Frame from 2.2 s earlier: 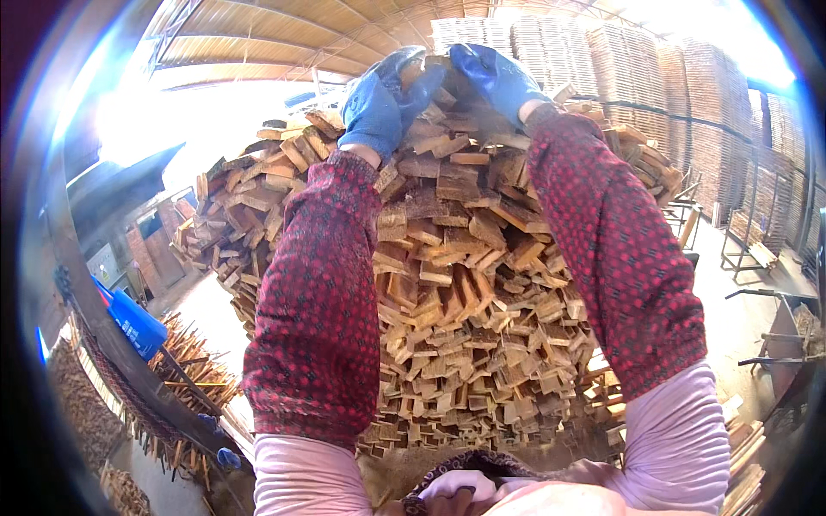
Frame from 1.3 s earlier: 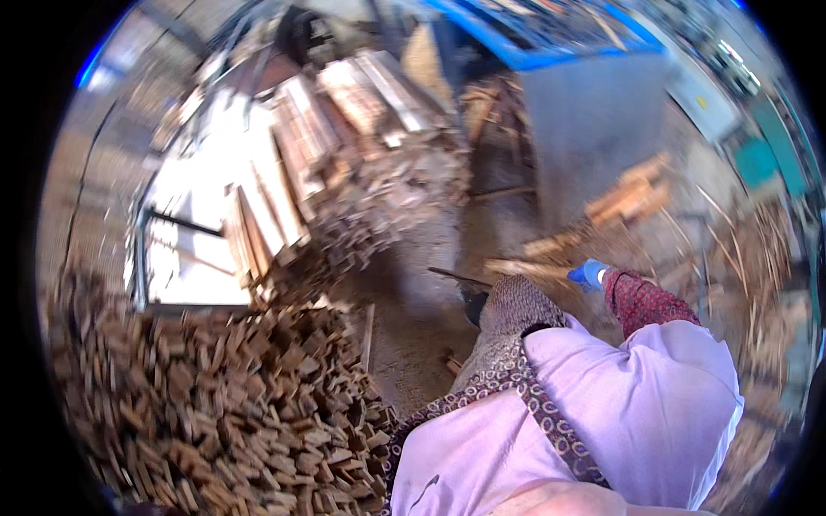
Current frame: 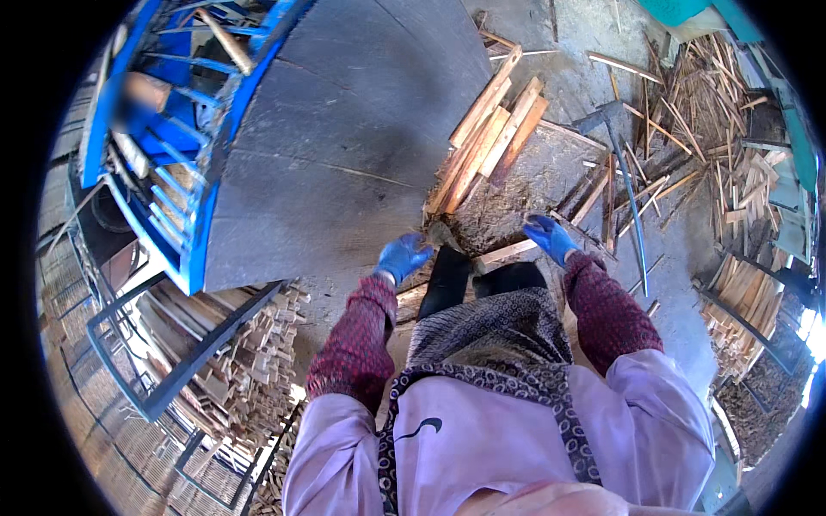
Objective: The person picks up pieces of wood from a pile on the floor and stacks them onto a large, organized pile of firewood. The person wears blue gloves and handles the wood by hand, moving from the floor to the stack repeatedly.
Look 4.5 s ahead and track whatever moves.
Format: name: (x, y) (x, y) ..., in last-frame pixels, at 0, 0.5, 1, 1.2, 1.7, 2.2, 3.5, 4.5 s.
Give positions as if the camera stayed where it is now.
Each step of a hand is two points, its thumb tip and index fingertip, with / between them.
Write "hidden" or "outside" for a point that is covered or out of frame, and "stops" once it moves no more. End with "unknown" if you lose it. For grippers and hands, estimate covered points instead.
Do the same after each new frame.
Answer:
bundle of wooden slats: (490, 135) (490, 135) (510, 141) (493, 150) (497, 157) (515, 154) (526, 151) (532, 168)
left hand: (428, 249)/(418, 236) (472, 131)/(456, 114) (486, 142)/(475, 134) (452, 191)/(443, 194) (433, 205)/(436, 207) (457, 204)/(453, 204) (484, 161)/(470, 153) (502, 147)/(506, 150)
right hand: (528, 232)/(529, 218) (520, 159)/(525, 161) (518, 139)/(525, 143) (525, 143)/(524, 146) (520, 130)/(510, 134) (533, 130)/(524, 135) (539, 140)/(538, 137) (548, 135)/(545, 135)

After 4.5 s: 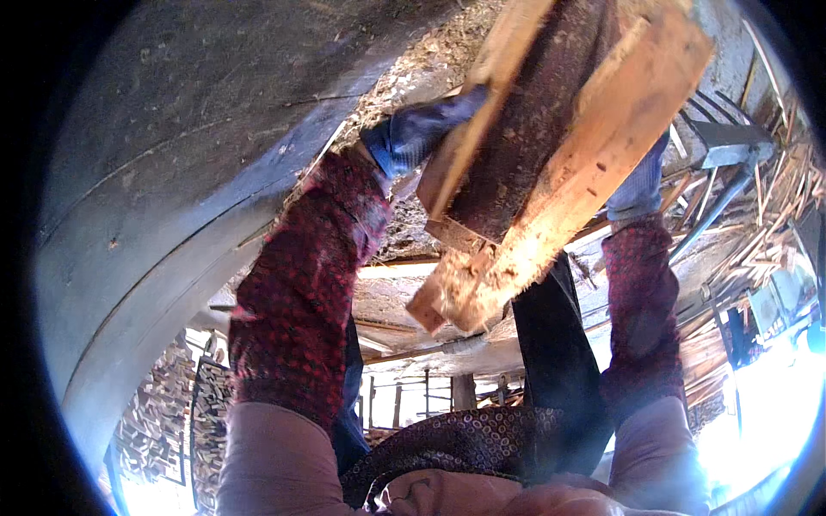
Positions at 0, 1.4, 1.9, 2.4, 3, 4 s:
bundle of wooden slats: (549, 148) (269, 473) outside outside outside outside
left hand: (491, 90)/(498, 90) (314, 436)/(315, 402) outside outside outside outside
right hand: (646, 117)/(627, 94) (363, 429)/(354, 403) outside outside outside outside

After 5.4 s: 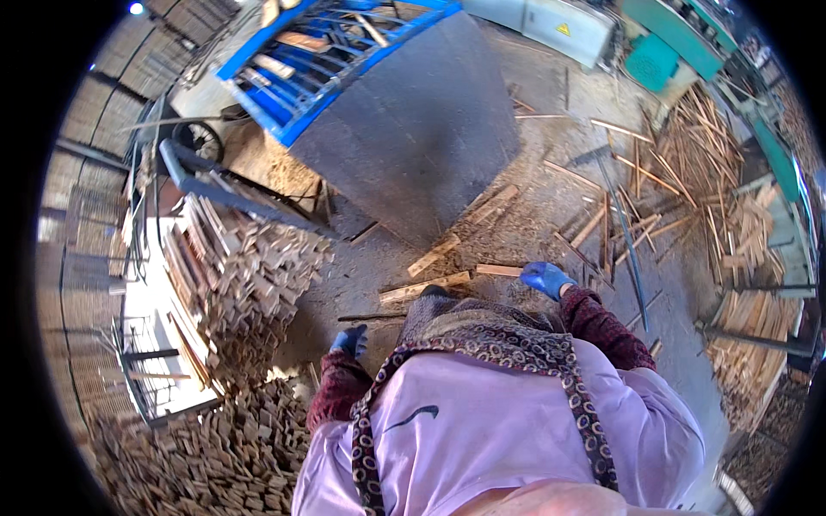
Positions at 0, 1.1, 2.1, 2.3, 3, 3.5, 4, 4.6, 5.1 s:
large dark grey board: (419, 135) (419, 135) (425, 63) (426, 75) (413, 102) (416, 93) (428, 79) (465, 62) (465, 62)
left hand: (364, 320)/(367, 322) outside outside outside (319, 139)/(308, 141) (310, 148)/(312, 147) (374, 90)/(361, 90) outside outside
right hand: (523, 284)/(523, 276) (605, 78)/(605, 82) (478, 19)/(468, 17) (473, 28)/(465, 28) (489, 23)/(485, 23) (484, 18)/(483, 17) (479, 17)/(481, 12) (567, 47)/(565, 49) (525, 2)/(522, 6)

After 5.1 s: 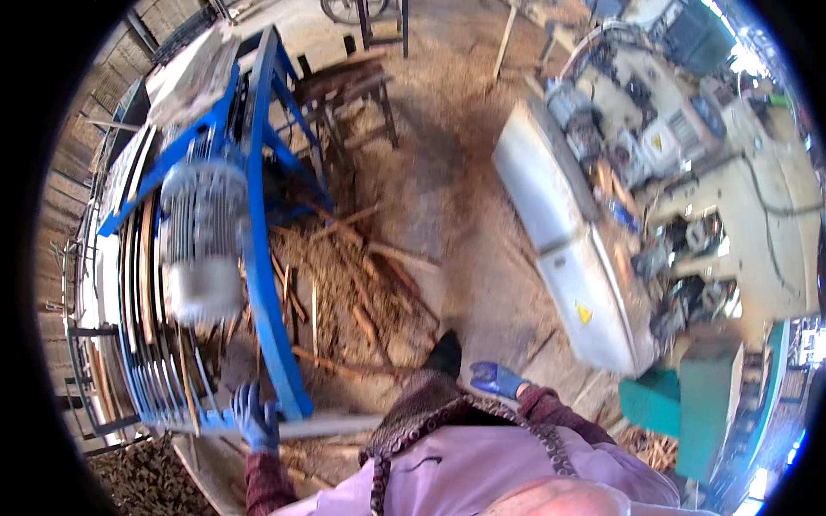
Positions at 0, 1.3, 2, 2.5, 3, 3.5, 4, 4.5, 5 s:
left hand: (270, 404)/(254, 384) (372, 23)/(370, 27) outside outside outside outside outside outside outside
right hand: (474, 379)/(474, 365) (469, 10)/(469, 14) outside outside outside outside outside outside outside

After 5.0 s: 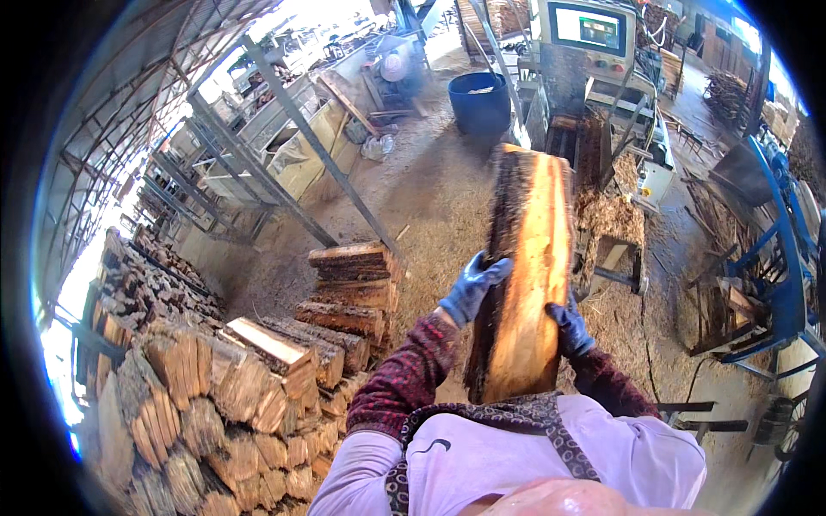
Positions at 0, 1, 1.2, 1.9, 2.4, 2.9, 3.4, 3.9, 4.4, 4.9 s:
sawn log slab with orange face: (524, 273) hidden hidden hidden (462, 306) hidden hidden hidden hidden hidden
sawn log slab with pale face: (116, 446) (116, 446) (116, 446) (104, 457) (249, 332) (570, 191) hidden hidden hidden hidden
thick log with reddish bark: (239, 374) (239, 374) (239, 374) (239, 374) (239, 374) (239, 374) (239, 374) (239, 374) (135, 422) (145, 393)
left hand: (506, 266)/(508, 251) (346, 415)/(337, 405) (331, 445)/(322, 435) (161, 429)/(163, 393) (264, 348)/(250, 317) (552, 224)/(537, 183) (446, 355)/(433, 344) (337, 433)/(325, 421) (151, 435)/(127, 429) (135, 397)/(128, 403)
right hand: (554, 307)/(556, 290) (206, 395)/(173, 372) (139, 447)/(108, 436) unknown

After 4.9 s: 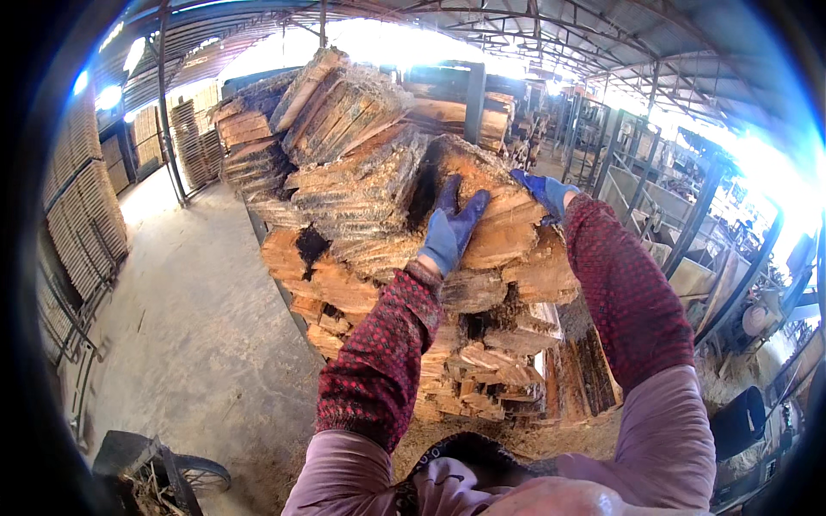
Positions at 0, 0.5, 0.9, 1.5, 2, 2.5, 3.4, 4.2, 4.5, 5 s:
sawn log slab with pale face: hidden hidden hidden hidden outside (708, 503) hidden hidden hidden hidden
thick log with reddish bark: (488, 206) (485, 299) (507, 376) (641, 511) (635, 487) outside outside stops
tan log slab with bark edge: (545, 273) (545, 273) (545, 273) (545, 273) (545, 273) (545, 273) (545, 273) (545, 273) (478, 213) (577, 321)
left hand: (488, 197)/(465, 177) (428, 331)/(425, 286) (448, 428)/(455, 386) outside/(608, 501) (561, 506)/(575, 498) outside (539, 496)/(532, 495) (445, 272)/(456, 267) (446, 244)/(472, 246) (558, 319)/(584, 313)
right hand: (520, 174)/(524, 182) (539, 360)/(548, 307) (530, 425)/(524, 410) outside outside outside outside (555, 253)/(548, 236) (501, 215)/(502, 202) (616, 423)/(611, 408)

